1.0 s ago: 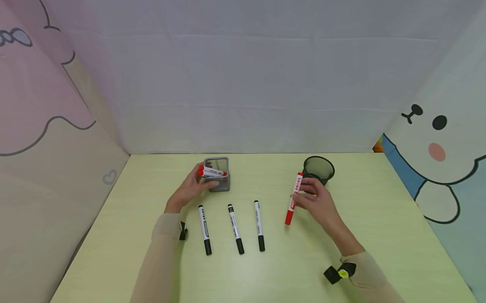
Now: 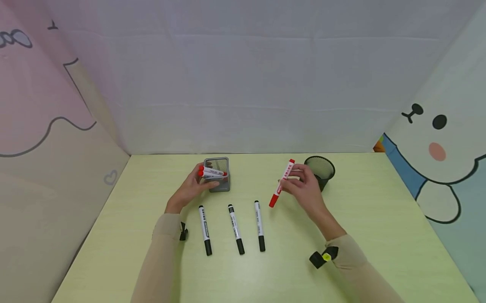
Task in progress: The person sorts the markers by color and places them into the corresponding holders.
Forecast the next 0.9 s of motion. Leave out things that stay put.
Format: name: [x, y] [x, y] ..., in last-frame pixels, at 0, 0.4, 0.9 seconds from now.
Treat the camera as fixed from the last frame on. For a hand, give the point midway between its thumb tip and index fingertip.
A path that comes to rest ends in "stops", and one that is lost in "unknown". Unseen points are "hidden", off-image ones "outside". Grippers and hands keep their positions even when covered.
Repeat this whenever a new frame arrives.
red-capped white marker: [282, 183] [276, 178] [270, 171]
right hand: [284, 175] [279, 171] [273, 164]

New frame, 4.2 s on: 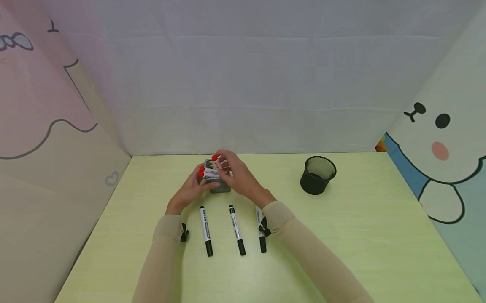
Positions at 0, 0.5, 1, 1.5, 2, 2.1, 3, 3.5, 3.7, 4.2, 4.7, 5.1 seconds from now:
left hand: [213, 174] [213, 173] [213, 173] [213, 173] [213, 172] [213, 173] [206, 174] [206, 173] [204, 175] [202, 181] [205, 194] [208, 202]
right hand: [215, 164] [211, 171] [213, 174] [211, 176] [213, 177] [215, 176] [231, 174] [244, 177] [248, 179] [262, 184] [278, 188] [292, 191]

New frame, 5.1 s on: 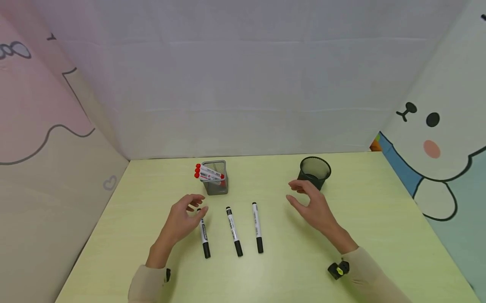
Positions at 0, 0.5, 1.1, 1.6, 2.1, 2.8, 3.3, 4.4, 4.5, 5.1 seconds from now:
black-capped white marker: [204, 233] [204, 233] [204, 233] [204, 233] [204, 233] [203, 233] [202, 232] [206, 219] [207, 217] [213, 208]
left hand: [205, 204] [206, 212] [202, 219] [199, 222] [200, 224] [201, 224] [199, 223] [203, 210] [204, 209] [211, 201]
right hand: [288, 192] [307, 193] [324, 190] [326, 184] [322, 180] [320, 176] [316, 176] stops

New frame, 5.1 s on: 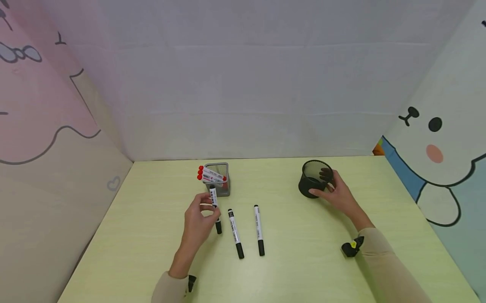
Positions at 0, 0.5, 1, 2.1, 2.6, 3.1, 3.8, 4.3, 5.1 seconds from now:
black-capped white marker: [216, 210] [223, 201] [235, 195] [262, 181] [274, 176] [284, 171] [305, 167] [316, 169] [322, 169]
left hand: [214, 203] [222, 196] [233, 190] [262, 177] [274, 173] [287, 168] [307, 166] [319, 168] [326, 167]

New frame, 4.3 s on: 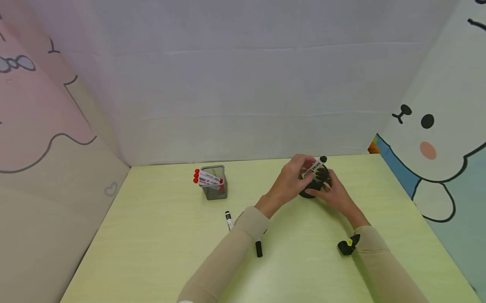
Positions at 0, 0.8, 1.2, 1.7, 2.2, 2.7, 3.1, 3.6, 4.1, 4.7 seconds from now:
black-capped white marker: [311, 169] [316, 168] [314, 173] [318, 177] [318, 179] [319, 172] stops
left hand: [313, 168] [321, 167] [319, 171] [320, 177] [319, 180] [318, 178] [315, 175] [307, 175] [296, 179] [282, 187]

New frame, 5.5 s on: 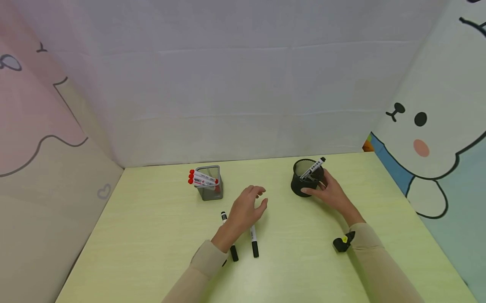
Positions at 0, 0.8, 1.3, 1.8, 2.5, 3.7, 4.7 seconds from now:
black-capped white marker: [253, 231] [253, 231] [253, 231] [251, 232] [250, 229] [257, 212] [265, 192]
left hand: [265, 196] [251, 208] [249, 217] [251, 221] [249, 218] [255, 200] [264, 182]

